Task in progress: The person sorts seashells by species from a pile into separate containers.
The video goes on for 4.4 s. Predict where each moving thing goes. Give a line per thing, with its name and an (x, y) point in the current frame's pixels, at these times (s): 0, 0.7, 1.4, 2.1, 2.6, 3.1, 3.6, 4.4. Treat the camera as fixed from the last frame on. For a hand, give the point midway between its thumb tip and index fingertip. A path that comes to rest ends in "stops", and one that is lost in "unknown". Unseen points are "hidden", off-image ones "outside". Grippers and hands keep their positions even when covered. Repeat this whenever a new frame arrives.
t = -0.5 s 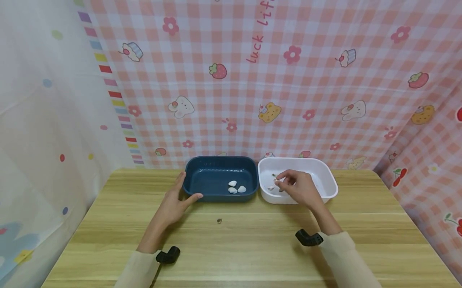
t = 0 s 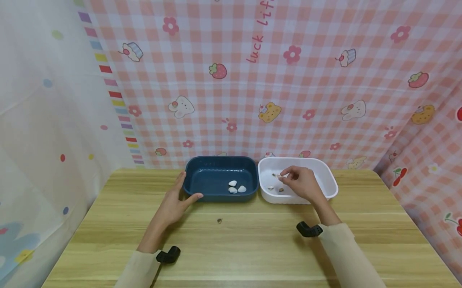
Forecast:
right hand: (277, 176) (278, 174) (271, 176) (251, 190) (235, 205) (224, 216) (220, 218) (221, 218)

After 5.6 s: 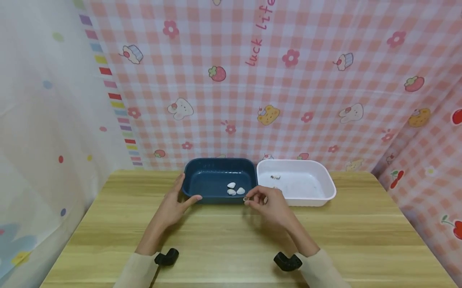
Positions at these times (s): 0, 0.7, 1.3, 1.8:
small brown spiral seashell: (245, 200) (267, 182) (280, 179) (283, 188)
right hand: (244, 198) (265, 182) (278, 179) (283, 177)

